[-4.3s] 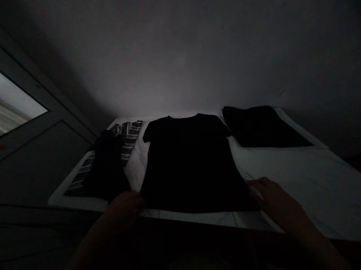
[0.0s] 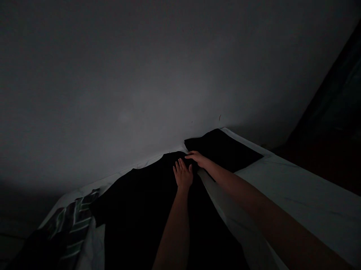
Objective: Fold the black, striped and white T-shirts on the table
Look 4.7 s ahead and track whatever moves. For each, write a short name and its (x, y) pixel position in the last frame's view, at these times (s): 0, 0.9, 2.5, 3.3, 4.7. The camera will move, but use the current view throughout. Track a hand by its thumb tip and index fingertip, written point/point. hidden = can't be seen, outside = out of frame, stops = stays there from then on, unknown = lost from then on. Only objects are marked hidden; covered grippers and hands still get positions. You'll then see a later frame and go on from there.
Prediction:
black T-shirt: (158, 211) (163, 216) (170, 226) stops
left hand: (190, 166)/(182, 159) (192, 167)/(188, 159) (159, 180)/(155, 170) (160, 252)/(158, 227) outside
right hand: (185, 156)/(187, 155) (195, 166)/(199, 167) (142, 178)/(140, 175) (184, 269)/(167, 244) outside/(221, 269)

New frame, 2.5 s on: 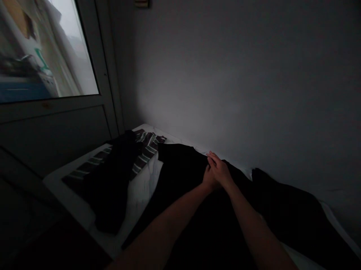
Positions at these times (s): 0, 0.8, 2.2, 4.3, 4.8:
black T-shirt: (197, 201) (197, 201) (197, 201) (204, 219) (204, 219)
left hand: (215, 172)/(214, 162) (191, 215)/(197, 200) (164, 238)/(176, 229) (180, 214)/(185, 211) (180, 221)/(184, 208)
right hand: (208, 159)/(204, 155) (204, 246)/(200, 218) outside unknown

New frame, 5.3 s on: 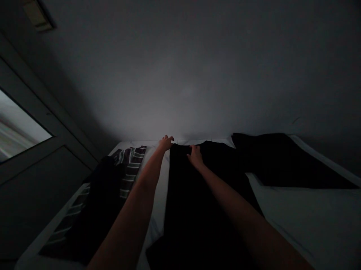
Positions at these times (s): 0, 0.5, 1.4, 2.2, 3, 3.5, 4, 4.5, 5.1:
black T-shirt: (203, 202) (204, 200) (211, 205) (216, 215) (206, 206) (206, 202) (206, 203) (208, 207) (218, 204)
left hand: (172, 144)/(173, 141) (174, 144)/(175, 142) (174, 217)/(175, 204) outside (189, 152)/(193, 150) (190, 154)/(193, 151) (194, 156)/(194, 151) (195, 156)/(195, 152) outside
right hand: (187, 155)/(189, 148) (193, 152)/(190, 151) (178, 230)/(171, 214) outside (192, 165)/(195, 166) (190, 162)/(194, 165) (193, 170)/(195, 161) outside/(219, 247) outside

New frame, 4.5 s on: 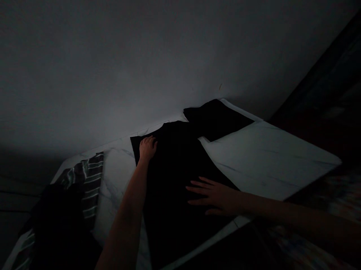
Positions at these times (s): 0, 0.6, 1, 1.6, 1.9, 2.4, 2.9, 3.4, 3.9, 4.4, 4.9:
black T-shirt: (175, 180) (181, 174) (182, 173) (180, 173) (173, 172) (176, 175) (174, 184) (169, 184) (168, 177) (166, 171) (168, 170)
left hand: (156, 142)/(156, 139) (221, 221)/(214, 212) (212, 228)/(214, 225) (199, 133)/(197, 134) (196, 124)/(192, 119) (187, 122)/(187, 119) (163, 125)/(163, 121) (150, 140)/(150, 133) (188, 188)/(191, 180) (196, 222)/(199, 217) (206, 249)/(208, 242)
right hand: (205, 215)/(189, 204) (245, 204)/(239, 204) (244, 204)/(243, 205) (206, 167)/(204, 156) (199, 150)/(200, 144) (206, 163)/(208, 161) (189, 177)/(186, 170) (190, 209)/(180, 189) (207, 204)/(200, 200) (211, 218)/(203, 210) (223, 232)/(217, 230)

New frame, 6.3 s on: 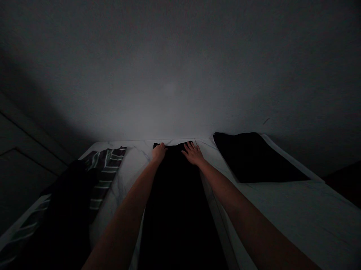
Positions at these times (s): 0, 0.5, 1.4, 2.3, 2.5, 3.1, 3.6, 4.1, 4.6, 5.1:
black T-shirt: (177, 199) (179, 203) (179, 206) (179, 216) (178, 218) (177, 175) (177, 173) (175, 165) stops
left hand: (166, 149)/(164, 148) (166, 155)/(171, 156) (163, 254)/(168, 217) outside outside (171, 198)/(164, 182) (163, 207)/(173, 196) (153, 153)/(151, 151) (161, 147)/(156, 144) (154, 146)/(151, 144)
right hand: (182, 151)/(185, 144) (169, 169)/(169, 166) (189, 235)/(182, 207) outside outside (189, 159)/(189, 162) (188, 160)/(189, 163) (191, 142)/(189, 145) (187, 145)/(187, 145) (191, 145)/(192, 140)

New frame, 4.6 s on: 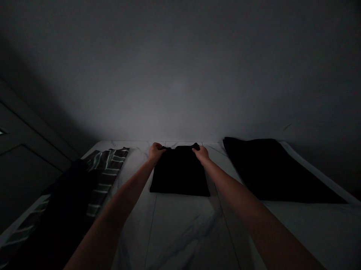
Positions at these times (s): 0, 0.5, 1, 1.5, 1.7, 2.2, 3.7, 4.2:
black T-shirt: (179, 170) (179, 170) (180, 169) (188, 247) (189, 253) (190, 248) (187, 251) (202, 233)
left hand: (166, 150)/(160, 147) (157, 148)/(155, 146) (163, 162)/(158, 158) outside/(155, 251) (151, 227)/(148, 217) (162, 197)/(164, 195) (154, 247)/(154, 224) (183, 223)/(183, 196)
right hand: (193, 148)/(193, 149) (197, 150)/(199, 144) (196, 168)/(201, 159) outside/(221, 251) (227, 237)/(224, 229) (211, 197)/(210, 192) (220, 231)/(218, 217) (231, 218)/(221, 215)

